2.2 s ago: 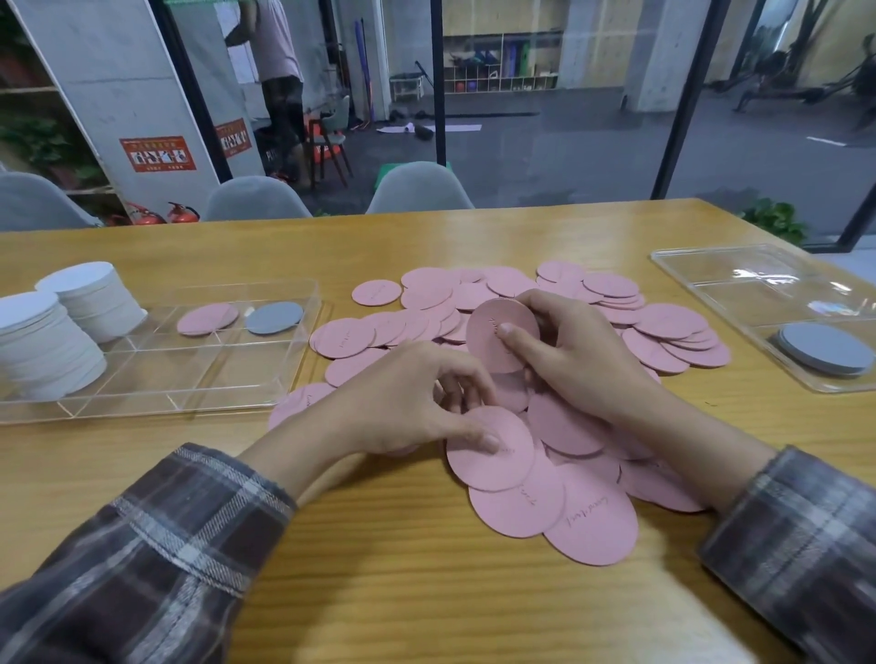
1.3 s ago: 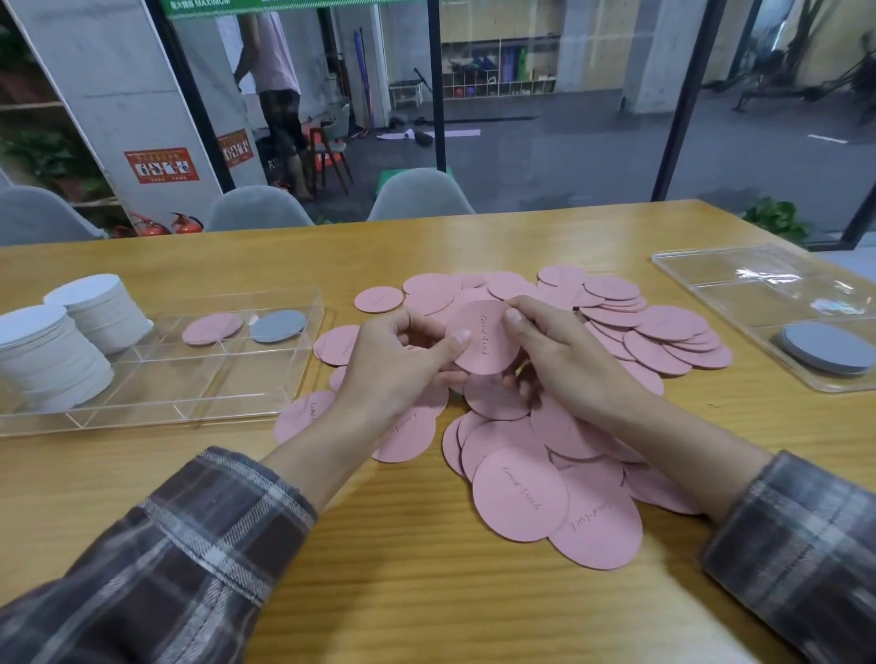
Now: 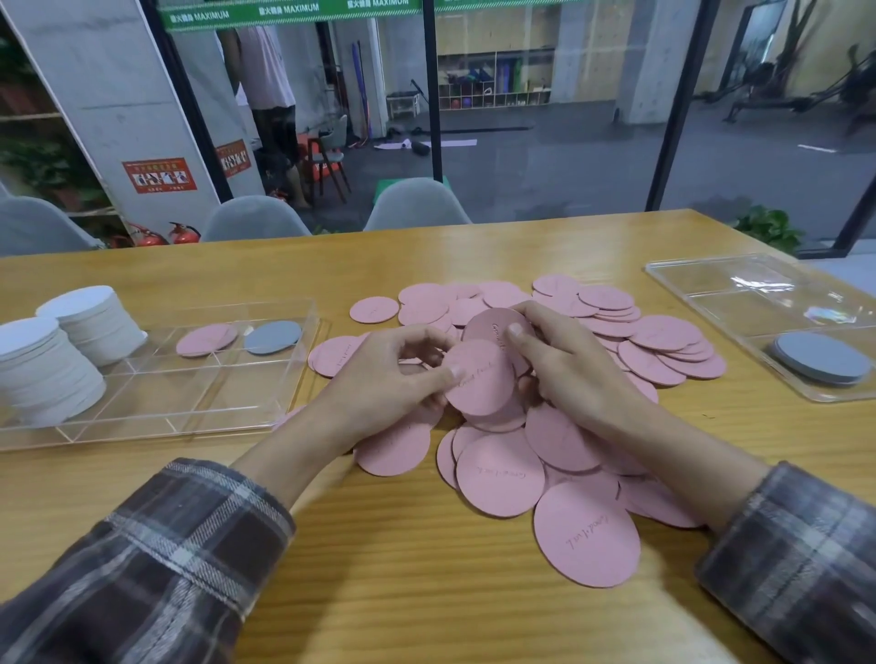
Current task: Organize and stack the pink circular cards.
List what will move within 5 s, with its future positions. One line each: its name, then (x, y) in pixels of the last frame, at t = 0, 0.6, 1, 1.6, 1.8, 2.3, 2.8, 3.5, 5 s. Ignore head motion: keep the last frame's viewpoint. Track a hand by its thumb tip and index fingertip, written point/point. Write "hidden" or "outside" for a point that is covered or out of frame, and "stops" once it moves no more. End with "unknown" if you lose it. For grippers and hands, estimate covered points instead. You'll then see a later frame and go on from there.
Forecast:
pink circular card: (479, 376) (485, 345) (493, 345) hidden hidden hidden hidden hidden hidden
pink circular card: (500, 472) (500, 472) (494, 469) (482, 460) (487, 389) (488, 350) (500, 345) hidden hidden
pink circular card: (494, 411) (494, 411) (494, 411) (494, 411) (494, 411) (494, 411) (488, 420) (474, 372) hidden
pink circular card: hidden hidden hidden hidden (493, 453) (493, 453) (493, 453) (493, 453) (478, 356)
left hand: (457, 373)/(458, 362) (464, 354)/(445, 390) (500, 461)/(496, 427) (490, 432)/(491, 419) (458, 373)/(452, 375) (461, 361)/(445, 369) (493, 435)/(481, 387) (462, 368)/(449, 345) (449, 358)/(439, 350)
right hand: (514, 324)/(514, 347) (491, 333)/(492, 344) (498, 331)/(496, 337) (501, 328)/(502, 344) (508, 321)/(514, 350) (495, 331)/(495, 345) (504, 325)/(501, 334) (500, 328)/(496, 357) (502, 324)/(505, 354)

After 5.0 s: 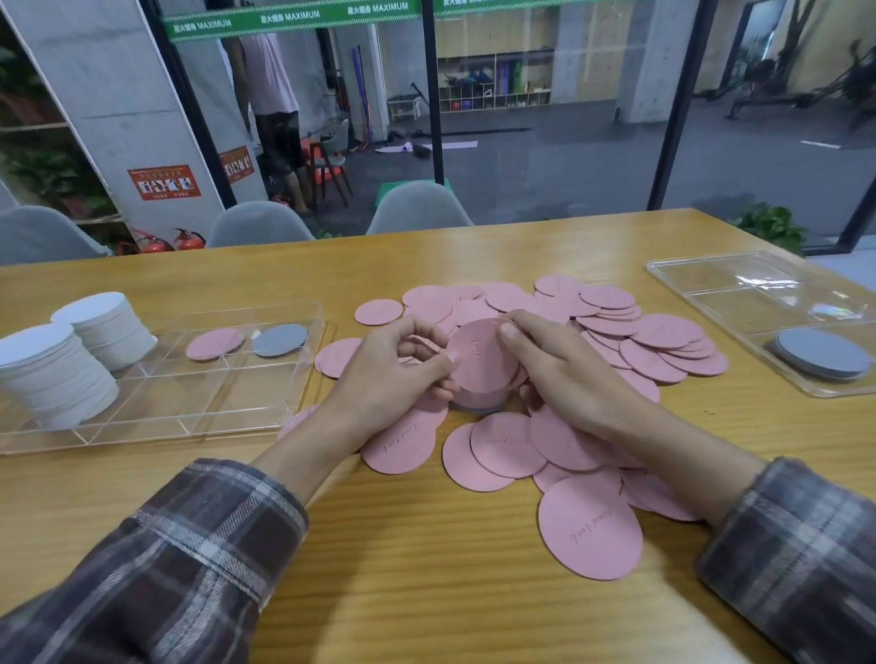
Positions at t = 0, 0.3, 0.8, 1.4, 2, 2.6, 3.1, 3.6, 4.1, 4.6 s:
pink circular card: (482, 356) (490, 355) (501, 349) hidden hidden hidden hidden hidden hidden hidden
pink circular card: (509, 444) (509, 444) (504, 449) (481, 372) (486, 350) hidden hidden hidden hidden hidden
pink circular card: (475, 459) (475, 459) (475, 459) (475, 459) (475, 459) (483, 457) (479, 372) (484, 361) (483, 355) (486, 346)
left hand: (454, 358)/(444, 351) (464, 368)/(444, 363) (501, 456)/(500, 415) (460, 373)/(458, 331) (452, 356)/(447, 356) (496, 454)/(497, 422) (457, 360)/(446, 354) (465, 369)/(446, 351) (463, 357)/(460, 316) (440, 374)/(444, 343)
right hand: (506, 323)/(509, 353) (493, 341)/(493, 346) (502, 333)/(504, 341) (508, 322)/(518, 352) (508, 315)/(508, 349) (502, 343)/(499, 329) (504, 329)/(487, 328) (489, 341)/(477, 333) (492, 334)/(481, 328) (492, 343)/(487, 314)

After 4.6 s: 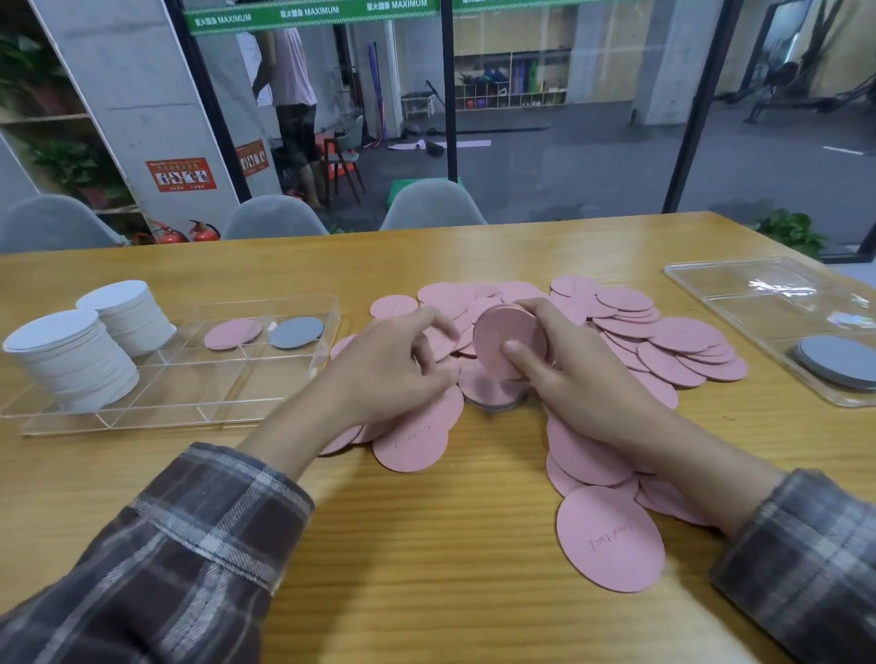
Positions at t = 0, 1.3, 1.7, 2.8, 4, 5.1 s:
stack of pink circular cards: (508, 342) (491, 365) (491, 367) (502, 355) (496, 350) (496, 359)
pink circular card: hidden (384, 425) (384, 425) (384, 425) (384, 425) (433, 416)
pink circular card: hidden (394, 382) (404, 388) (480, 356) hidden hidden
pink circular card: hidden hidden hidden hidden (469, 366) (493, 362)
left hand: (457, 371)/(461, 339) (445, 356)/(431, 350) (394, 390)/(402, 379) (448, 367)/(438, 373) (444, 353)/(433, 351) (435, 407)/(437, 378)
right hand: (510, 341)/(505, 312) (493, 355)/(481, 331) (493, 356)/(481, 334) (512, 329)/(486, 327) (507, 337)/(484, 313) (497, 353)/(484, 306)

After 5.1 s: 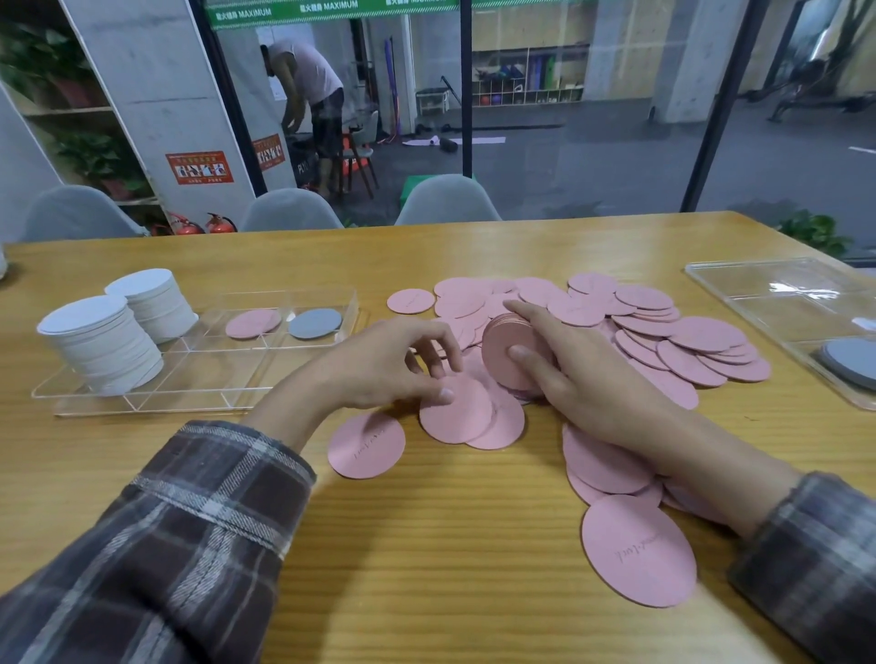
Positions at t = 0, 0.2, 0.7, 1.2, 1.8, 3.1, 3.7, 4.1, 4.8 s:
pink circular card: (365, 444) (365, 444) (365, 444) (365, 444) (365, 444) (437, 405) (493, 376) (504, 366) hidden
pink circular card: (495, 420) (495, 420) (495, 420) (477, 422) (489, 359) (496, 365) hidden hidden hidden
pink circular card: (454, 407) (470, 378) (493, 368) hidden hidden hidden hidden hidden hidden
pink circular card: hidden hidden hidden hidden (470, 402) (470, 402) (470, 402) (470, 402) (489, 366)
left hand: (453, 399)/(456, 371) (459, 367)/(457, 338) (489, 353)/(475, 325) (483, 425)/(491, 392) (471, 348)/(452, 339) (443, 389)/(435, 372) (488, 358)/(476, 340) (470, 356)/(464, 348) (460, 359)/(449, 358)
right hand: (516, 347)/(504, 300) (508, 350)/(499, 302) (495, 370)/(484, 316) (523, 352)/(511, 295) (526, 343)/(498, 311) (504, 359)/(490, 321) (491, 369)/(489, 320) (506, 358)/(500, 309) (530, 338)/(518, 297)

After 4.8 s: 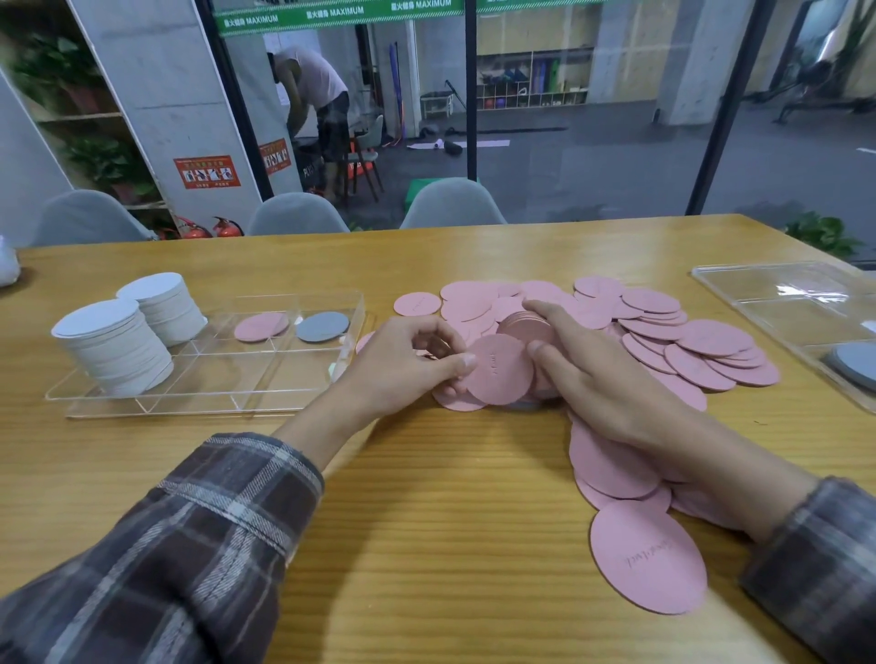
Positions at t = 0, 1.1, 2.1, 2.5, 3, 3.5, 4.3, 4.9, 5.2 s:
pink circular card: (497, 370) (526, 355) hidden hidden hidden hidden hidden hidden hidden
pink circular card: (460, 390) (468, 388) (514, 370) (520, 365) hidden hidden hidden hidden hidden
pink circular card: hidden hidden hidden hidden hidden (431, 370) (504, 359) (527, 356) hidden
left hand: (467, 362)/(456, 362) (471, 395)/(461, 366) (488, 359)/(471, 363) (448, 359)/(430, 326) (474, 370)/(477, 341) (454, 379)/(434, 349) (481, 365)/(466, 360) (463, 343)/(457, 345) (441, 360)/(433, 353)
right hand: (538, 341)/(525, 301) (531, 346)/(527, 296) (517, 358)/(523, 300) (523, 354)/(529, 299) (534, 341)/(542, 290) (536, 342)/(543, 291) (528, 334)/(518, 300) (528, 347)/(534, 287) (529, 350)/(527, 296)

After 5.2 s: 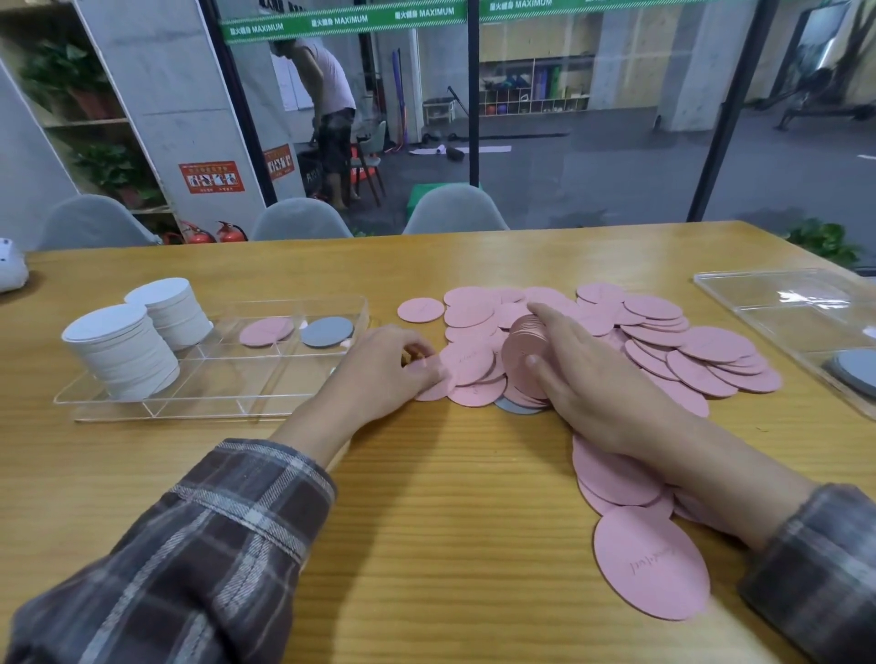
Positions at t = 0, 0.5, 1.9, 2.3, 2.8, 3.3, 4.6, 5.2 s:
pink circular card: (430, 379) (469, 385) (530, 362) hidden hidden hidden hidden hidden
pink circular card: (465, 361) hidden (458, 366) (473, 373) (512, 363) (524, 370) hidden hidden
pink circular card: hidden hidden hidden hidden hidden hidden (474, 364) (513, 367)
left hand: (445, 366)/(437, 359) (462, 359)/(461, 358) (465, 368)/(452, 352) (459, 359)/(449, 349) (497, 355)/(478, 352) (506, 362)/(493, 371) (468, 375)/(463, 336) (504, 371)/(500, 346)
right hand: (532, 356)/(530, 302) (533, 348)/(537, 298) (534, 357)/(535, 296) (546, 346)/(544, 294) (538, 342)/(533, 301) (523, 357)/(530, 295) (543, 343)/(551, 293) (538, 344)/(534, 297)

